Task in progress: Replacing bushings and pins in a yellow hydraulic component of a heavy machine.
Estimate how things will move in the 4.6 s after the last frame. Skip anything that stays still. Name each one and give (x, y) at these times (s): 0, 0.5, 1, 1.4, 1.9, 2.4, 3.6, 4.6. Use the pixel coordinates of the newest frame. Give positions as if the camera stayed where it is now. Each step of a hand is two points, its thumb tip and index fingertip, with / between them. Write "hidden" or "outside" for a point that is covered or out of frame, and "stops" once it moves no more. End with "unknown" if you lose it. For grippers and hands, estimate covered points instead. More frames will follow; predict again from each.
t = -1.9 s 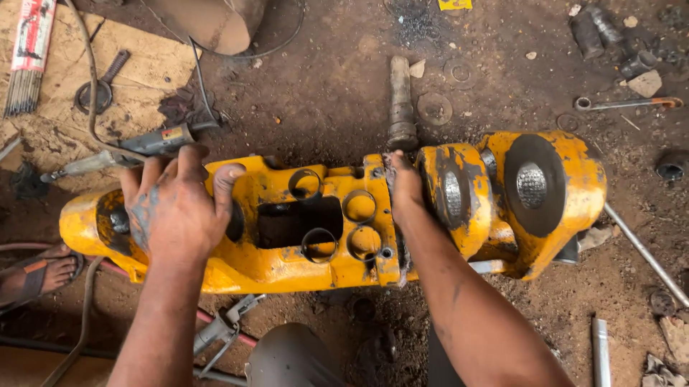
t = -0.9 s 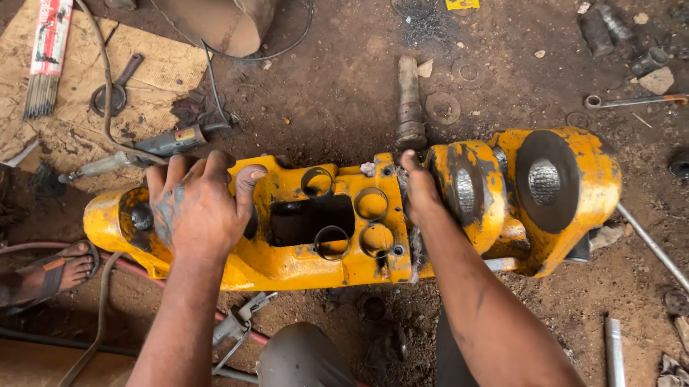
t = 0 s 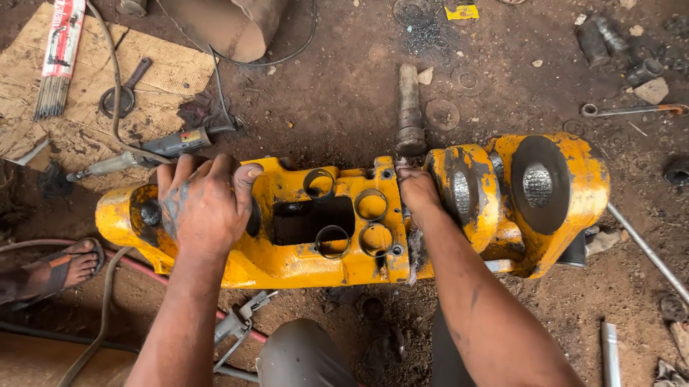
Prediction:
large yellow machine casting: (357, 219) (356, 219) (360, 216) (362, 218) (422, 252) stops
cotton waste rag: (415, 245) (413, 239) (416, 226) (415, 170) (420, 231) (454, 384) (435, 376) outside
left hand: (258, 164)/(228, 177) (251, 156)/(225, 176) (252, 146)/(228, 171) (252, 144)/(228, 166) (228, 144)/(225, 157) (342, 298)/(334, 282) (420, 367)/(410, 301) (263, 350)/(235, 353)
right hand: (406, 184)/(399, 170) (404, 187)/(399, 179) (405, 173)/(404, 177) (405, 180)/(406, 178) (428, 259)/(420, 248) (457, 370)/(434, 356) (434, 317)/(409, 295) (464, 328)/(447, 302)

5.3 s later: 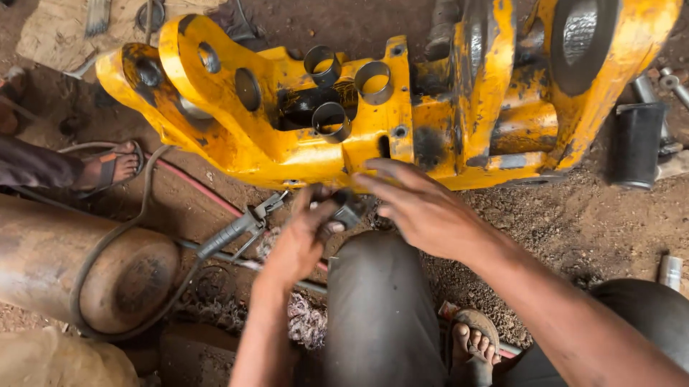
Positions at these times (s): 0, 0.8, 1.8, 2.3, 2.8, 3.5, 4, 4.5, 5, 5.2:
cotton waste rag: (304, 318) (314, 180) (465, 202) (418, 198) (426, 220) (444, 311) (405, 239) (466, 349) (437, 252) (427, 283)
steel sleeve bushing: (342, 210) (443, 189) (453, 222) (461, 247) (424, 275) (436, 273) (441, 280) (498, 272) (491, 287) (489, 291)
left hand: (333, 229)/(344, 206) (312, 199)/(292, 167) (408, 234)/(426, 208) (439, 279)/(428, 217) (424, 279)/(416, 229) (439, 256)/(436, 254) (435, 264)/(414, 244) (455, 334)/(468, 289) (443, 298)/(430, 259) (434, 345)/(441, 307)
right hand: (380, 211)/(360, 172) (462, 180)/(459, 176) (478, 224)/(470, 196) (510, 285)/(496, 274) (467, 303)/(468, 286) (472, 298)/(467, 277) (463, 309)/(459, 272) (547, 302)/(512, 288) (442, 323)/(439, 201) (480, 347)/(444, 188)

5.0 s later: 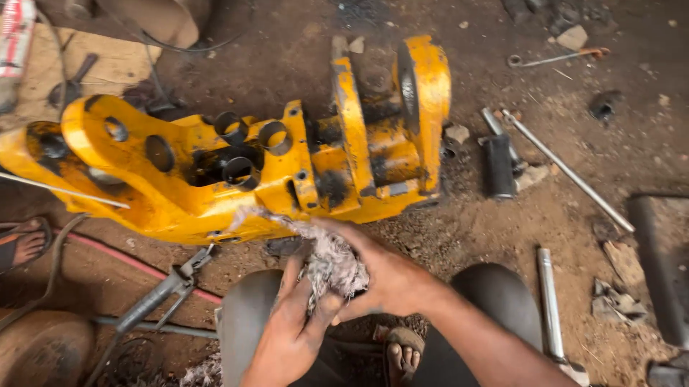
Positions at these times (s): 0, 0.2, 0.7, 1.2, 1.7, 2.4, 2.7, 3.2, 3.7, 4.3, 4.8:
cotton waste rag: (334, 264) (333, 294) (327, 278) (245, 256) (213, 356) (213, 356) (213, 356) (201, 339) (277, 256) (195, 346) (195, 346)
steel sleeve bushing: (368, 282) (371, 288) (377, 301) (365, 297) (342, 219) (336, 269) (326, 260) (308, 244) (316, 240) (329, 234) (335, 209)
left hand: (335, 297)/(328, 271) (336, 340)/(341, 309) (309, 309)/(309, 281) (233, 290)/(225, 271) (186, 324)/(183, 303) (237, 288)/(236, 288) (202, 331)/(199, 330) (198, 337)/(183, 324) (255, 270)/(236, 242) (182, 314)/(143, 294) (327, 215)/(325, 211)
right hand: (337, 319)/(329, 223) (357, 326)/(329, 213) (366, 294)/(340, 237) (348, 281)/(314, 226) (356, 219)/(349, 218) (331, 255)/(338, 253) (337, 265)/(358, 241) (315, 234)/(309, 234) (298, 258)/(286, 243) (344, 216)/(335, 211) (346, 219)/(341, 219)

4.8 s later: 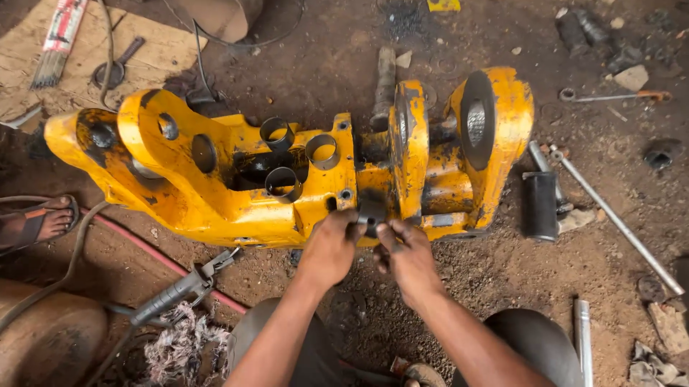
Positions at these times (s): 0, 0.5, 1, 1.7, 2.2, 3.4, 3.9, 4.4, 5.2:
large yellow machine casting: (312, 178) (312, 178) (310, 165) (291, 162) (301, 168) (304, 172) (323, 169) (345, 165) (314, 135)
steel sleeve bushing: (368, 221) (368, 204) (373, 209) (368, 204) (367, 198) (333, 182) (340, 168) stops
large dark flanged pin: (539, 205) (539, 205) (539, 205) (539, 205) (539, 205) (539, 205) (539, 205) (539, 205) (509, 235)
left hand: (360, 227)/(356, 221) (226, 80)/(207, 72) (197, 67)/(146, 40) (206, 73)/(158, 57) (217, 76)/(164, 63) (217, 81)/(173, 61) unknown
right hand: (378, 233)/(371, 232) (375, 212)/(373, 210) (372, 212)/(365, 212) (367, 219)/(356, 216) (362, 209)/(360, 212) (351, 206)/(350, 193) (447, 268)/(447, 251) (500, 233)/(514, 228) (500, 236)/(505, 236)

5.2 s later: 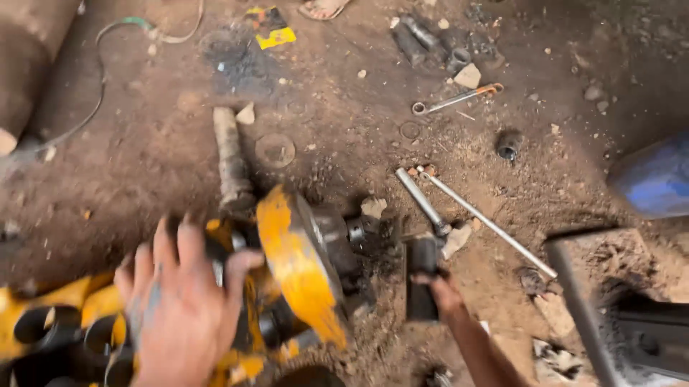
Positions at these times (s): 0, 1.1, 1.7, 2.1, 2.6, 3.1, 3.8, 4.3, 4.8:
large yellow machine casting: (129, 328) outside outside outside outside outside outside outside outside
large dark flanged pin: (422, 277) outside outside outside (165, 323) (172, 326) (194, 318) (230, 298) (245, 290)
left hand: (254, 251)/(187, 221) outside outside outside (126, 319)/(121, 317) (133, 325)/(129, 328) (146, 331)/(159, 334) (182, 328)/(186, 313) (174, 283)/(179, 256)
right hand: (415, 279)/(419, 271) outside outside (396, 282)/(424, 217) (340, 233)/(355, 183) stops

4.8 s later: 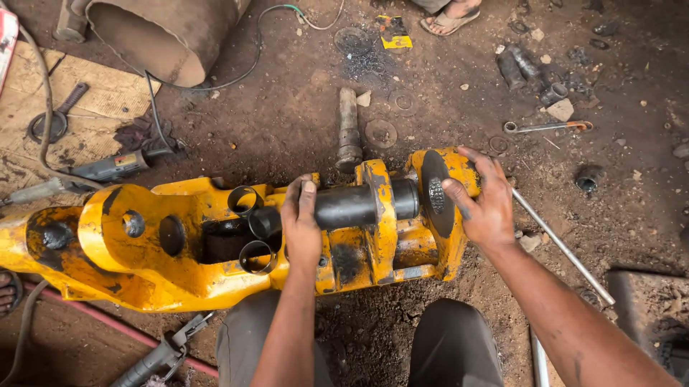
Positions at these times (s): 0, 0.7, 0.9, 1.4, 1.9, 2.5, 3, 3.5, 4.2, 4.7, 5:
large yellow machine casting: (278, 239) (287, 228) (288, 226) (290, 225) (291, 227) (292, 225) (294, 221) (295, 222) (289, 231) (288, 237) (292, 239)
large dark flanged pin: (362, 204) (382, 200) (387, 201) (397, 197) (395, 202) (396, 199) (398, 195) (400, 195) (402, 198) (395, 202) (392, 203)
left hand: (310, 187)/(307, 175) (316, 178)/(315, 177) (320, 184)/(337, 177) (341, 184)/(350, 175) (341, 180)/(350, 176) (337, 176)/(346, 175) (342, 174)/(344, 173) (343, 171)/(343, 173) (362, 177)/(352, 175) (358, 185)/(348, 179) (351, 183)/(343, 183)
right hand: (442, 182)/(462, 150) (479, 177)/(478, 144) (479, 177)/(481, 142) (477, 174)/(477, 144) (479, 175)/(478, 144) (476, 173)/(477, 142) (475, 169)/(477, 141) (478, 171)/(477, 141) (416, 207)/(422, 157) (423, 229)/(415, 179) (420, 228)/(417, 178)

